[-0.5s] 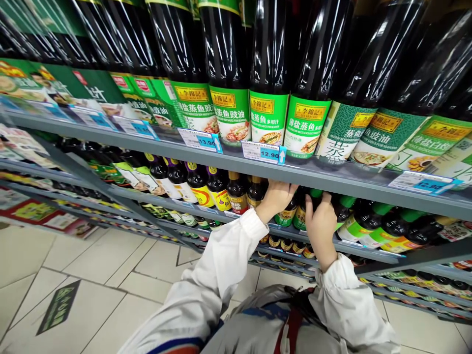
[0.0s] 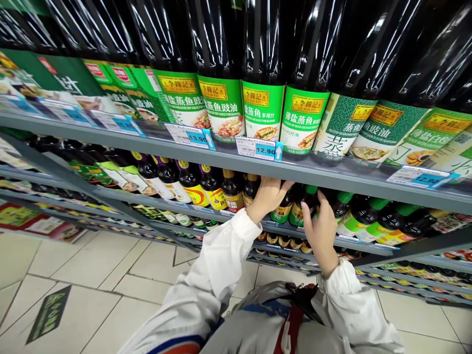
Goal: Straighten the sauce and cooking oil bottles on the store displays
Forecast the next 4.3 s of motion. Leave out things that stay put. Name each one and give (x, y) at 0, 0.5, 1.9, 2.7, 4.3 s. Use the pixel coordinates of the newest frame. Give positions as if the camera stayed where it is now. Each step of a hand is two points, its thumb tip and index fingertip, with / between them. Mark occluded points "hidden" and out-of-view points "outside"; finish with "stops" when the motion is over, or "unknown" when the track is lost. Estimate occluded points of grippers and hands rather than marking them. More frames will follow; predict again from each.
left hand: (292, 181)/(290, 170) (266, 240)/(271, 229) (280, 251)/(283, 241) (232, 235)/(237, 225) (238, 179)/(233, 171)
right hand: (305, 208)/(317, 194) (315, 215)/(350, 210) (321, 218)/(353, 206) (250, 186)/(259, 177) (244, 175)/(258, 184)

